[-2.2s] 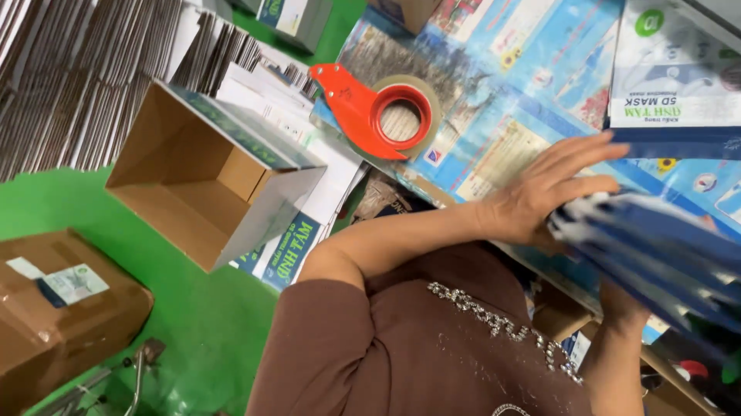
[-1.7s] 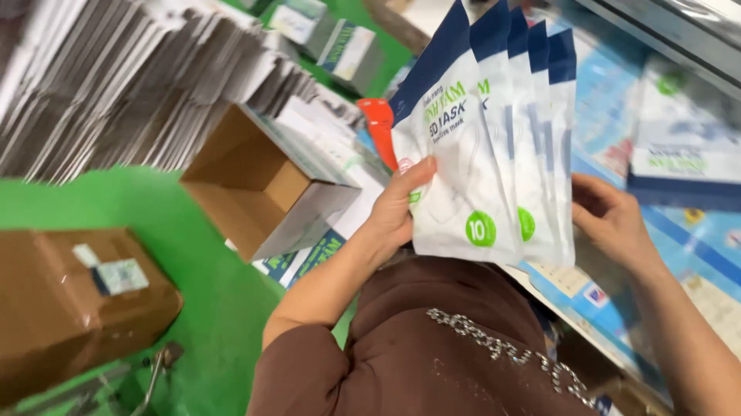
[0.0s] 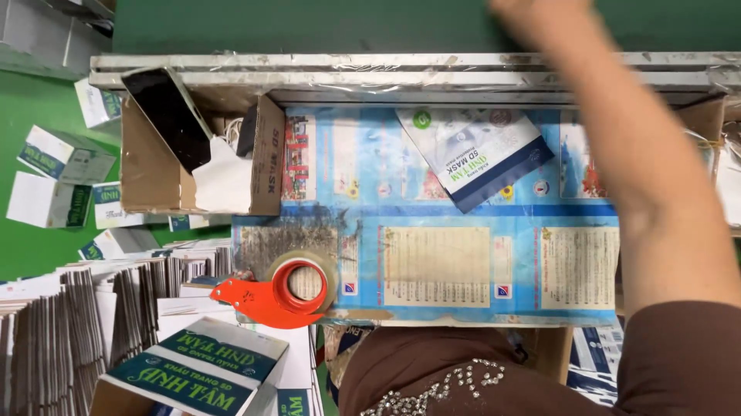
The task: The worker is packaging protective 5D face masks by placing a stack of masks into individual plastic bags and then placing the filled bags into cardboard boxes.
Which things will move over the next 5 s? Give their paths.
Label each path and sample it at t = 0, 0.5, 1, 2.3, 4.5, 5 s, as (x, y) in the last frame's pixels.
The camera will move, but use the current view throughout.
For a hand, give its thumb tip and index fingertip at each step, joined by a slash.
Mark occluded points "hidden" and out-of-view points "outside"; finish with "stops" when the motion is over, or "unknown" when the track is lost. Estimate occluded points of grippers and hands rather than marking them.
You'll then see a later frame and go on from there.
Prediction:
stack of white masks: hidden hidden (464, 273) (601, 218) hidden hidden
white and navy mask bag: (477, 153) (477, 153) (477, 153) (495, 152) hidden (497, 303)

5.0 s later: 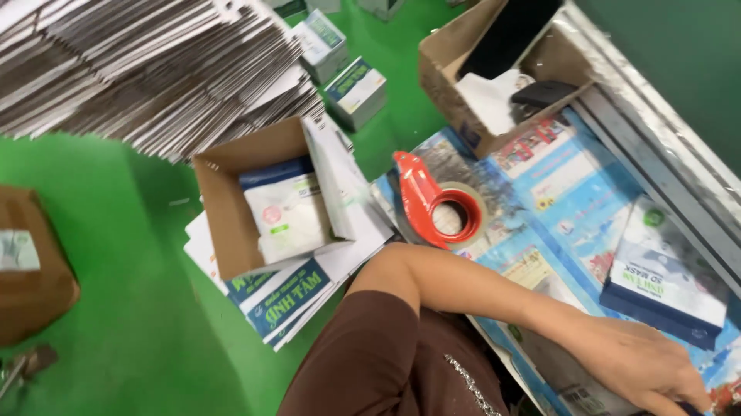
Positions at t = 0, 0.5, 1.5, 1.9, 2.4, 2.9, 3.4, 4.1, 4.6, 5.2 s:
white and navy mask bag: (585, 376) (610, 370) (555, 181) (558, 174) stops
stack of white masks: hidden outside outside outside (687, 331) (623, 359) (673, 386) outside outside hidden
white and navy mask bag: (668, 275) (668, 275) (668, 275) (668, 275) (668, 275) (668, 275) (668, 275) (697, 282) (682, 320) (647, 380)
left hand: outside (719, 358)/(717, 344) (587, 172)/(612, 134) (724, 218)/(720, 171) (621, 330)/(655, 296) (563, 346)/(579, 339) (607, 361)/(645, 363) (692, 318)/(704, 318) (726, 384)/(733, 378) outside

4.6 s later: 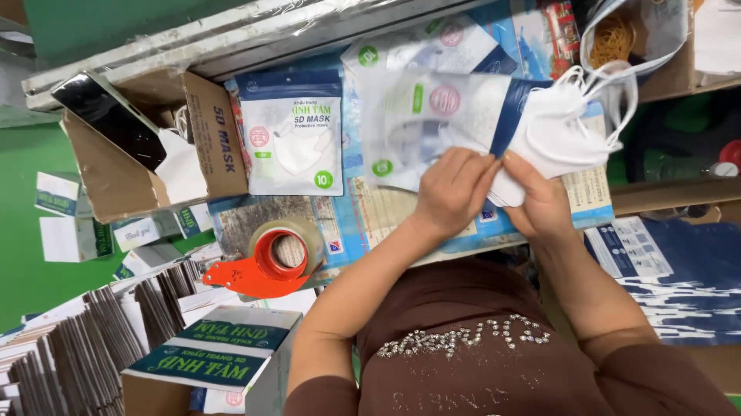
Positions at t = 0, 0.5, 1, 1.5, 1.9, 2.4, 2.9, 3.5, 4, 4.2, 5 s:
white and navy mask bag: (446, 127) (488, 193) (470, 237) (455, 215) (418, 166) (293, 137) (285, 125) stops
stack of white masks: hidden hidden hidden hidden hidden hidden hidden (496, 198) (459, 233) (483, 239) (562, 96)
left hand: (491, 164)/(486, 158) (513, 247)/(510, 219) (481, 224)/(477, 202) (439, 195)/(436, 187) (366, 186)/(348, 142) (276, 157)/(243, 127) (314, 116)/(255, 72) (406, 205)/(407, 161) (451, 238)/(449, 205) (456, 237)/(463, 219) (454, 94)/(454, 91)
right hand: (509, 164)/(508, 139) (514, 227)/(508, 208) (501, 220)/(504, 198) (501, 227)/(508, 224) (480, 137)/(478, 135) unknown

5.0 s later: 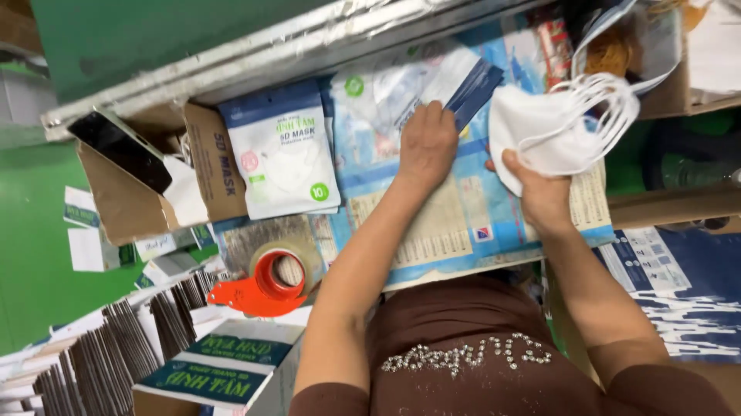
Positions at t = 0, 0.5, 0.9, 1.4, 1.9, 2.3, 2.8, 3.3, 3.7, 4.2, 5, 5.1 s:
stack of white masks: (553, 129) (507, 157) (502, 237) hidden hidden hidden hidden hidden hidden hidden hidden hidden
white and navy mask bag: (417, 90) (445, 78) (431, 146) (470, 242) (471, 275) (462, 245) (278, 153) (263, 146) stops
stack of white masks: hidden hidden hidden hidden hidden hidden hidden outside (385, 190) (476, 232) (545, 133) (538, 134)
left hand: (446, 127)/(446, 125) (443, 137)/(443, 127) (483, 210)/(469, 178) (518, 276)/(515, 237) (483, 269)/(480, 257) (421, 240)/(415, 212) (250, 173)/(222, 145) (273, 166)/(239, 134) (372, 214)/(357, 172) (370, 295)/(393, 237) (425, 143)/(428, 131) (434, 135)/(435, 129)
right hand: (507, 151)/(512, 128) (493, 152)/(493, 125) (489, 203)/(490, 181) (510, 252)/(505, 244) (502, 261)/(500, 250) (509, 246)/(515, 243) unknown

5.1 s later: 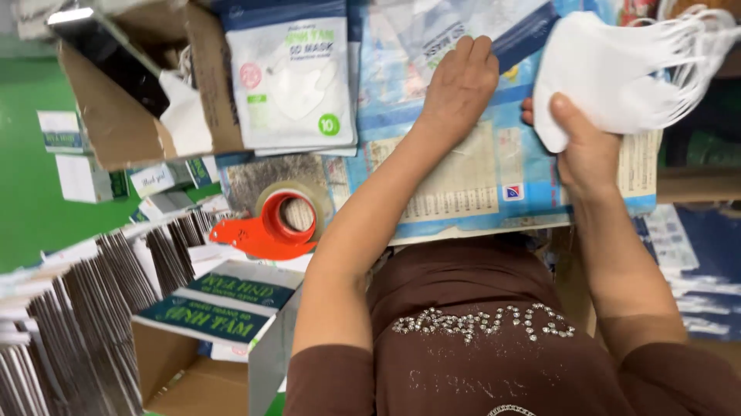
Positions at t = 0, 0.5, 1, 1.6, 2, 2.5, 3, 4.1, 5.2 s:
stack of white masks: (614, 75) (584, 69) (614, 117) hidden hidden hidden hidden hidden hidden
white and navy mask bag: (463, 32) (462, 22) (484, 88) (499, 187) (548, 217) (511, 228) (523, 228) (279, 122) (276, 134)
stack of empty mask bags: hidden hidden hidden hidden hidden (740, 202) (740, 202) (641, 247) (483, 188)
left hand: (481, 74)/(482, 66) (496, 78)/(497, 64) (528, 149)/(519, 138) (552, 239)/(552, 195) (544, 211)/(551, 189) (578, 237)/(590, 213) (572, 224)/(571, 211) (249, 124)/(230, 86) (492, 230)/(479, 156)
right hand: (556, 96)/(557, 80) (534, 98)/(542, 67) (549, 141)/(558, 114) (540, 186)/(531, 176) (550, 217)/(547, 211) (545, 242)/(559, 229) (565, 260)/(578, 256) (621, 252)/(625, 264) (505, 236)/(503, 180)

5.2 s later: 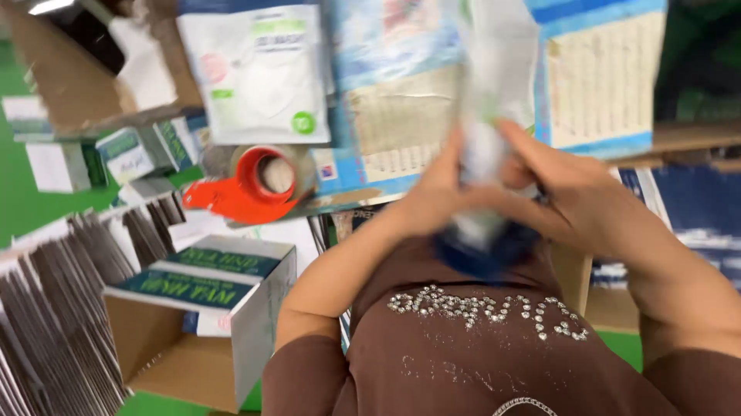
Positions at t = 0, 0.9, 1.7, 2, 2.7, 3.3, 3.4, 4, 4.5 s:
stack of empty mask bags: (492, 144) (443, 80) outside outside outside stops
stack of white masks: hidden hidden hidden hidden hidden (606, 84) (583, 124) (485, 184) (565, 100)
left hand: (499, 192)/(487, 113) (417, 105)/(421, 89) (453, 21)/outside (461, 85)/(452, 20) (436, 112)/(348, 10) (448, 215)/(447, 153) (373, 268)/(457, 171) (466, 208)/(471, 165) (434, 121)/(438, 92)
right hand: (512, 200)/(512, 140) outside outside unknown

